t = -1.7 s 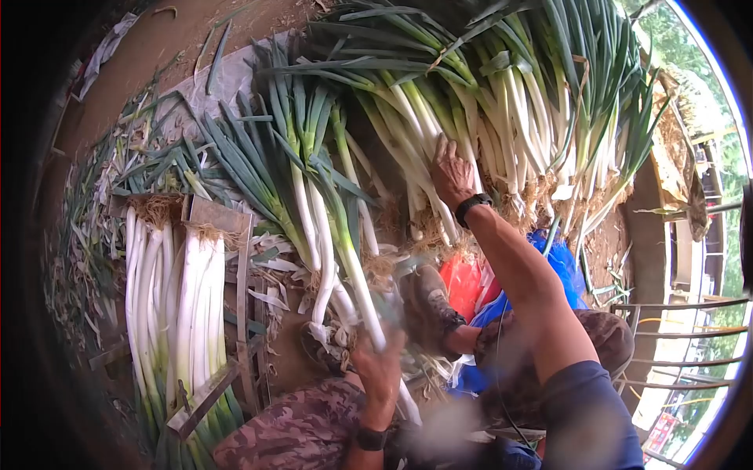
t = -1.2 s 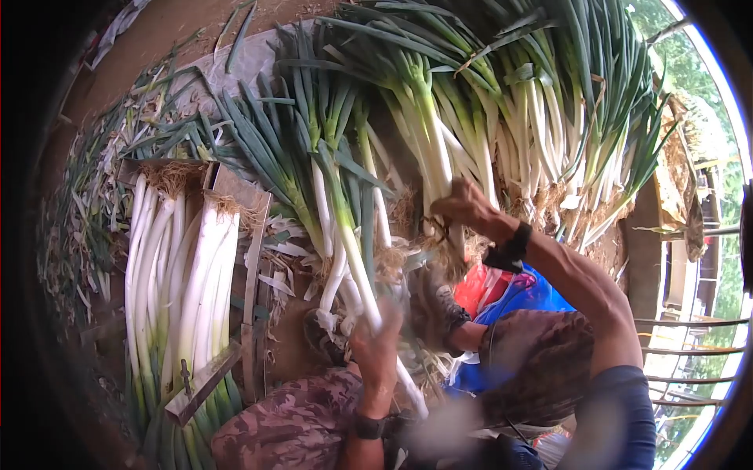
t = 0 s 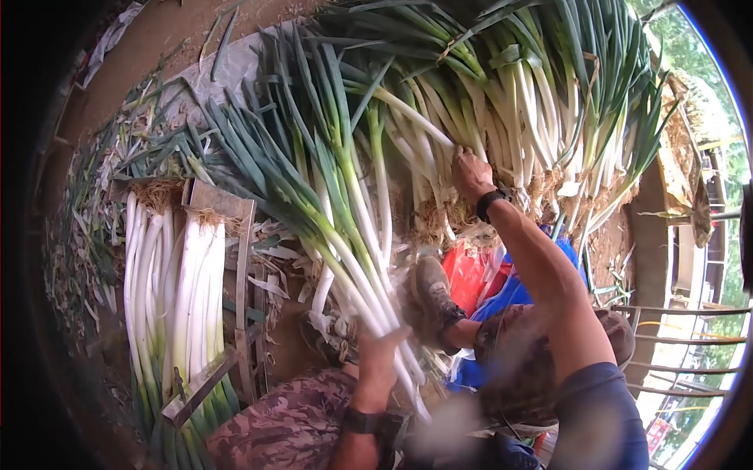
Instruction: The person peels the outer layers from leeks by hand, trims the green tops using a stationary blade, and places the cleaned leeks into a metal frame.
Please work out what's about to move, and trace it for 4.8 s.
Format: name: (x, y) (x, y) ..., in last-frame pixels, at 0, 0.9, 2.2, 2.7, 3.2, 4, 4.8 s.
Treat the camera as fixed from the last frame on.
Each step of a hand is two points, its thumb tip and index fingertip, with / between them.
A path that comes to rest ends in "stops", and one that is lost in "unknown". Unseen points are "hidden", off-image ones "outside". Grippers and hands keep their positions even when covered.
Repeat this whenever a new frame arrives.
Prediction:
bunch of about five leeks: (347, 253) (343, 243) (382, 315) (412, 337) (390, 356) outside outside
left hand: (407, 328)/(396, 317) (400, 326)/(393, 316) (423, 378)/(431, 364) (436, 381)/(446, 362) (400, 375)/(411, 359) outside outside
right hand: (458, 159)/(459, 153) (408, 215)/(413, 204) (440, 362)/(439, 356) (469, 378)/(464, 381) outside outside unknown

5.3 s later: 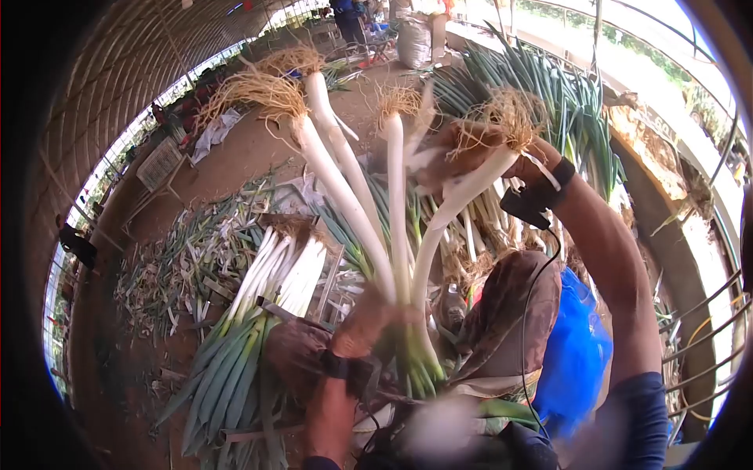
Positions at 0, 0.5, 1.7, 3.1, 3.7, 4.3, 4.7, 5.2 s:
bunch of about five leeks: (398, 276) (397, 279) (413, 261) (422, 267) (243, 188) (140, 338) (225, 304) (250, 304)
left hand: (413, 315)/(418, 290) (411, 310)/(411, 284) (415, 326)/(419, 288) (433, 288)/(396, 238) (277, 136)/(237, 113) (138, 348)/(130, 325) (213, 306)/(208, 292) (245, 315)/(241, 303)
right hand: (485, 136)/(447, 128) (468, 219)/(441, 163) (403, 206)/(394, 186) (379, 220)/(375, 207) unknown

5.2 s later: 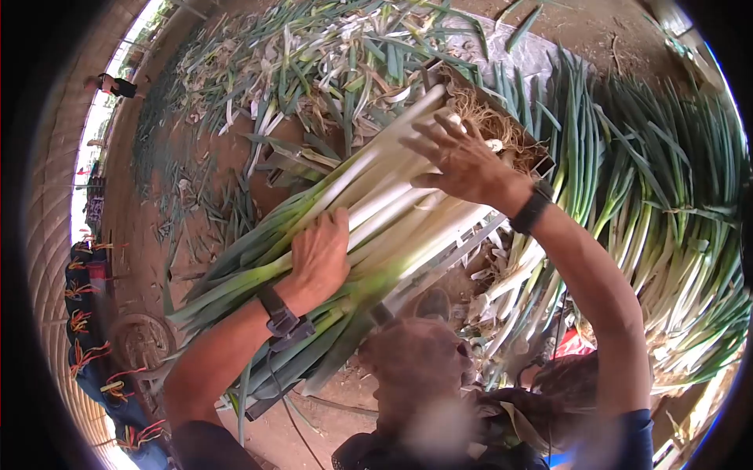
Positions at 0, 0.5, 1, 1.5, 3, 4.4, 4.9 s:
bunch of about five leeks: (347, 211) (331, 229) (316, 230) (334, 225) (332, 201) stops
bunch of three thick leeks: hidden hidden hidden hidden (567, 243) (595, 220) (604, 286)
left hand: (332, 245)/(334, 221) (310, 289)/(293, 247) (286, 265)/(280, 253) (311, 288)/(292, 246) (294, 267)/(290, 228) (289, 270)/(278, 235) (294, 269)/(292, 227)
right hand: (418, 178)/(407, 137) (437, 205)/(422, 183) (436, 137)/(407, 129) (407, 206)/(408, 156) (539, 295)/(539, 294) (576, 250)/(571, 245) (580, 328)/(575, 315)

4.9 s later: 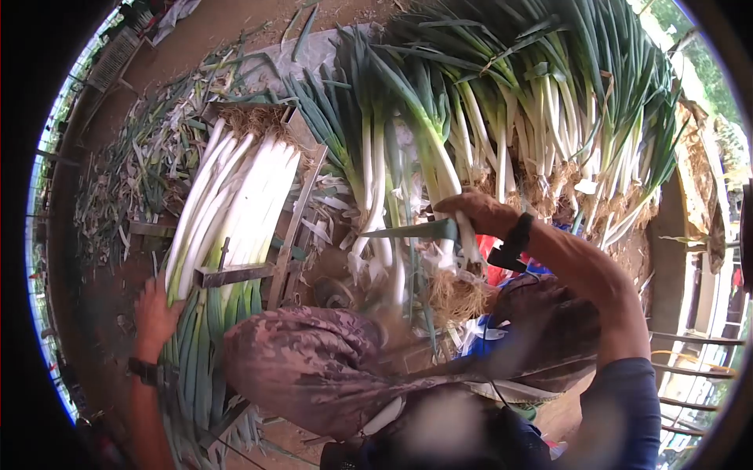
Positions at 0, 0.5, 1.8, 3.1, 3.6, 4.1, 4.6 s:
bunch of three thick leeks: (441, 164) (482, 345) (678, 321) (576, 385) (544, 324) (537, 286) (579, 309)
left hand: (174, 304)/(159, 271) (466, 339)/(496, 314) (610, 352)/(617, 290) (507, 385)/(517, 363) (507, 379)/(510, 362) (519, 336)/(515, 317) (529, 328)/(520, 307)
right hand: (451, 217)/(434, 209) (498, 409)/(480, 393) unknown

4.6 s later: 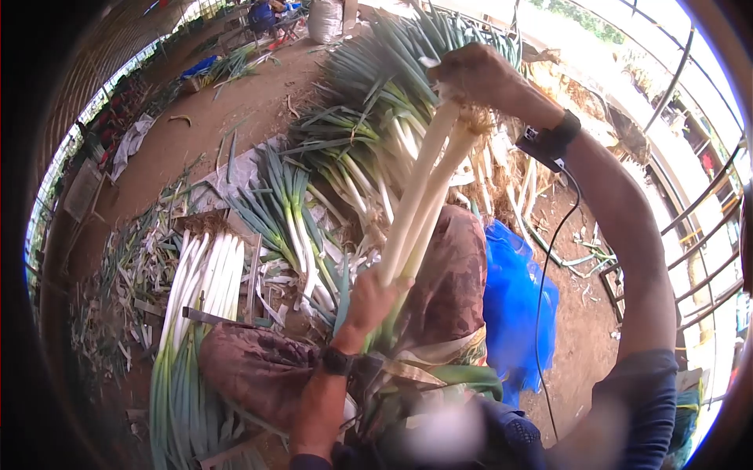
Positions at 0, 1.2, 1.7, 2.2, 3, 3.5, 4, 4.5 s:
bunch of three thick leeks: (408, 235) (297, 222) (268, 244) hidden (147, 345) (165, 311) (169, 307) (159, 323)
left hand: (406, 279)/(397, 271) (318, 211)/(314, 195) (361, 262)/(347, 236) unknown
right hand: (438, 78)/(428, 74) (240, 145)/(242, 151) (214, 161)/(219, 111) unknown

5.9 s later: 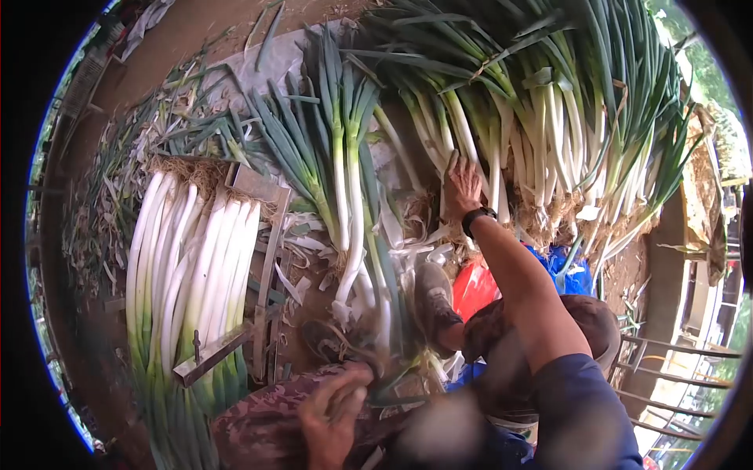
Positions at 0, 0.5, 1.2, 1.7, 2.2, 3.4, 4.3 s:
bunch of three slender leeks: (447, 135) (412, 184) (403, 344) (377, 417) hidden outside outside
left hand: (367, 395)/(362, 372) (373, 310)/(373, 297) (412, 360)/(420, 344) (374, 443)/(375, 424) outside outside/(399, 469) outside/(415, 451)
right hand: (452, 179)/(457, 151) (418, 223)/(411, 221) (419, 394)/(430, 384) (377, 404)/(332, 419) unknown

